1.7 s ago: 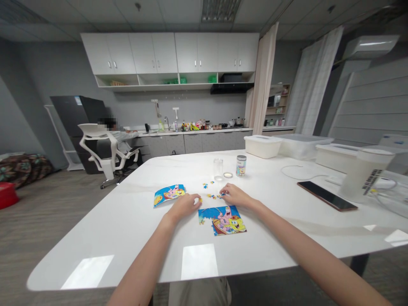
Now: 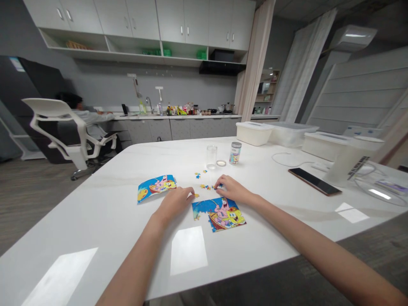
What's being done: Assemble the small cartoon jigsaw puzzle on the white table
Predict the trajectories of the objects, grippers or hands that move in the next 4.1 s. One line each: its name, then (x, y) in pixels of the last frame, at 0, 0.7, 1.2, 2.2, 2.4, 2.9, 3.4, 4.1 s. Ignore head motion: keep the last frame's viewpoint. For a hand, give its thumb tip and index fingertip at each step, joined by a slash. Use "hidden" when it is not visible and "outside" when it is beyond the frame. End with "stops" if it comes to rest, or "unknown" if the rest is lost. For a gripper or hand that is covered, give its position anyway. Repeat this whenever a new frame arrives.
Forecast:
orange and blue puzzle piece: (214, 188) (213, 188) (215, 186) (207, 201) (211, 192) (213, 190) (214, 190) (218, 187)
right hand: (217, 190)/(214, 189) (216, 191)/(215, 188) (218, 187)/(215, 186) (207, 200)/(207, 198) (210, 193)/(211, 190) (213, 193)/(213, 189) (214, 192)/(212, 187) (222, 180)/(217, 181)

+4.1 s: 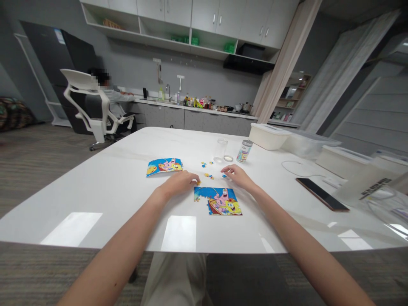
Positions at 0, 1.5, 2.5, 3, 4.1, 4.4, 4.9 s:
orange and blue puzzle piece: (224, 176) (224, 176) (224, 176) (216, 178) (211, 181) (205, 190) (207, 191)
left hand: (194, 182)/(198, 183) (196, 183)/(193, 181) (195, 180)/(192, 180) (195, 182)/(198, 179) (206, 185)/(205, 179) (192, 185)/(187, 181) (190, 180)/(185, 180)
right hand: (225, 173)/(221, 173) (221, 177)/(218, 177) (221, 176)/(218, 178) (216, 181)/(213, 173) (209, 184)/(209, 179) (205, 193)/(202, 189) (206, 193)/(202, 186)

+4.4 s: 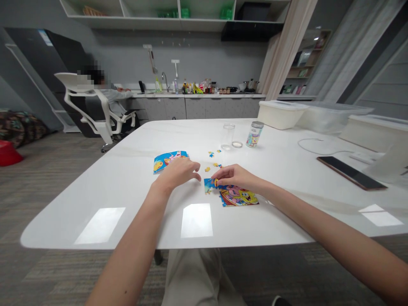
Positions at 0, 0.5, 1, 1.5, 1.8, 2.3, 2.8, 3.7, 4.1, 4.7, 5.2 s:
orange and blue puzzle piece: (216, 182) (217, 182) (215, 185) (216, 191) (216, 192) (214, 194) (215, 199) (235, 166) (236, 166) (231, 168) (229, 172)
left hand: (201, 177)/(195, 173) (199, 172)/(193, 173) (197, 181)/(194, 183) (199, 192)/(196, 194) (196, 189)/(196, 194) (198, 187)/(198, 195) (199, 187)/(199, 194) (201, 189)/(197, 194) stops
right hand: (216, 185)/(212, 180) (217, 184)/(212, 177) (217, 184)/(212, 181) (219, 187)/(214, 188) (218, 187)/(214, 190) (217, 189)/(214, 194) (218, 193)/(214, 199) (239, 166)/(235, 168) (239, 164)/(235, 168) (231, 169)/(229, 169) (233, 169)/(229, 169)

